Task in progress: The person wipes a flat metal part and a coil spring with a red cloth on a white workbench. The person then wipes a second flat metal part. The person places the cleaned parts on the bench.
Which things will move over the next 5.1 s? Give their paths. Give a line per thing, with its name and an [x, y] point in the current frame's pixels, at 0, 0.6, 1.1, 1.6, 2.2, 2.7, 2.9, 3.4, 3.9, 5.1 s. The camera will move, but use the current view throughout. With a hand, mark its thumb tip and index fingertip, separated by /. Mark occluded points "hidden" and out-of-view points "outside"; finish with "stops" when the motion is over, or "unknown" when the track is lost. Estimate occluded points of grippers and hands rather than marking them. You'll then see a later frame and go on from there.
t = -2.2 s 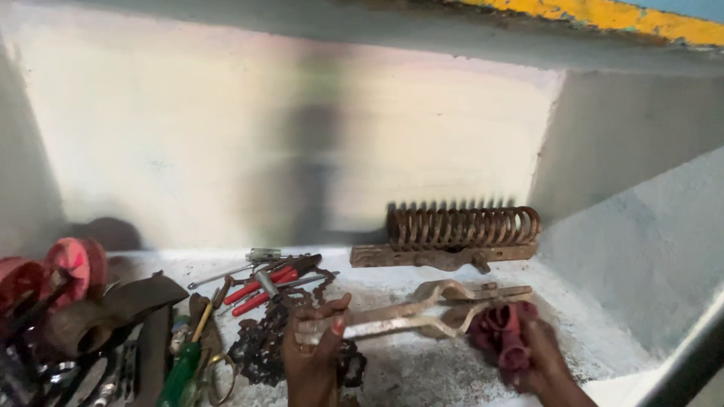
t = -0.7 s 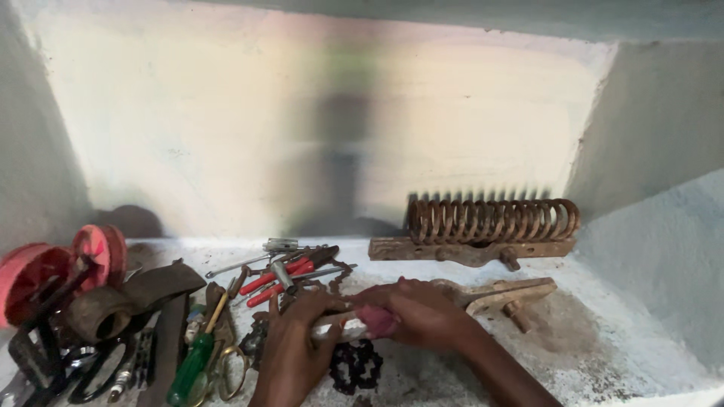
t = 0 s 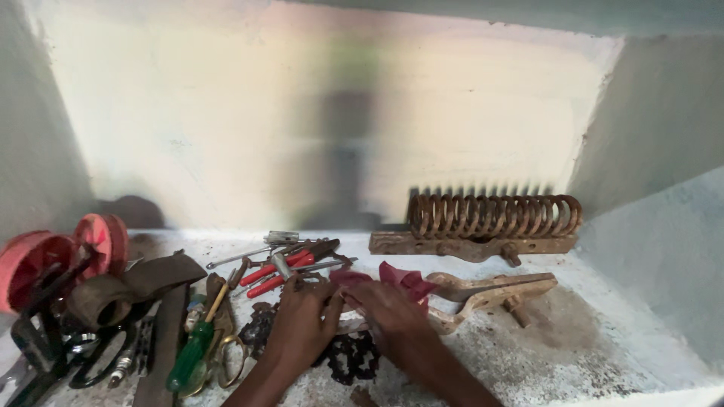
red cloth: [390, 285] [383, 300] [409, 292] [483, 269] [452, 270] [430, 257] [452, 275] [467, 272] [487, 284] [483, 284]
flat metal clamp with curved middle: [441, 303] [432, 307] [425, 307] [435, 304] stops
left hand: [339, 299]/[340, 291] [320, 274]/[327, 256] [328, 276]/[341, 270] [371, 302]/[364, 297] [422, 315]/[412, 290] stops
right hand: [371, 313]/[353, 288] [385, 318]/[358, 291] [402, 297]/[388, 298] [474, 265]/[459, 262] [474, 277]/[452, 271] [452, 261]/[437, 259] [482, 286]/[461, 278] [488, 279]/[476, 275] [507, 288]/[497, 283] [488, 295]/[477, 287]

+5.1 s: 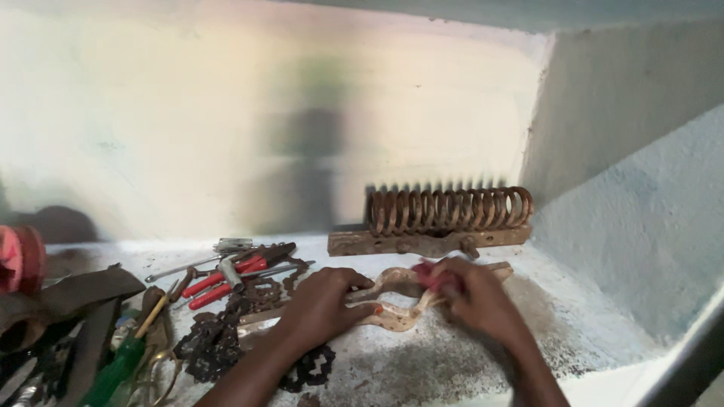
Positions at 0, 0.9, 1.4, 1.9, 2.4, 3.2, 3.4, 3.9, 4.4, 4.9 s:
red cloth: [437, 278] [388, 330] [374, 293] [361, 313] [382, 263] [463, 266] [488, 264] [475, 269] [478, 271] [404, 306]
flat metal clamp with curved middle: [385, 301] [377, 301] [368, 304] [373, 299] stops
left hand: [376, 314]/[366, 289] [361, 280]/[356, 281] [351, 262]/[349, 282] [351, 276]/[346, 287] [358, 296]/[353, 287] [361, 298]/[356, 289] [361, 298]/[354, 290] [360, 298]/[355, 290] [358, 298]/[355, 290] [334, 318]/[329, 304]
right hand: [441, 290]/[431, 282] [373, 340]/[373, 312] [382, 336]/[378, 310] [370, 341]/[363, 313] [378, 280]/[366, 262] [473, 270]/[459, 251] [494, 273]/[490, 259] [477, 279]/[473, 262] [474, 293]/[475, 276] [399, 346]/[401, 311]

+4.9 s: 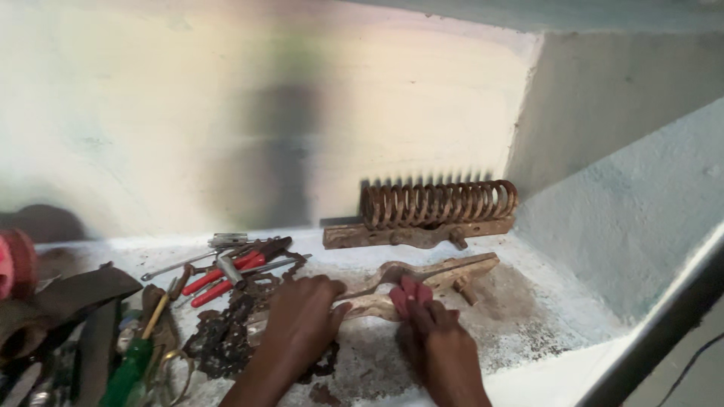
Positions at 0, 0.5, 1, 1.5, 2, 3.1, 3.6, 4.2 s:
red cloth: [409, 296] [318, 309] [373, 284] [281, 300] [305, 309] [367, 267] [428, 250] [451, 263]
left hand: [346, 310]/[339, 297] [270, 336]/[249, 289] [271, 336]/[255, 298] [266, 338]/[254, 306] [271, 340]/[255, 299] [271, 339]/[252, 300] [307, 325]/[280, 300] [362, 313]/[352, 293]
right hand: [406, 334]/[407, 301] [329, 332]/[309, 295] [381, 307]/[361, 276] [279, 333]/[253, 311] [321, 309]/[305, 299] [375, 286]/[353, 258] [423, 259]/[404, 244] [458, 279]/[439, 259]

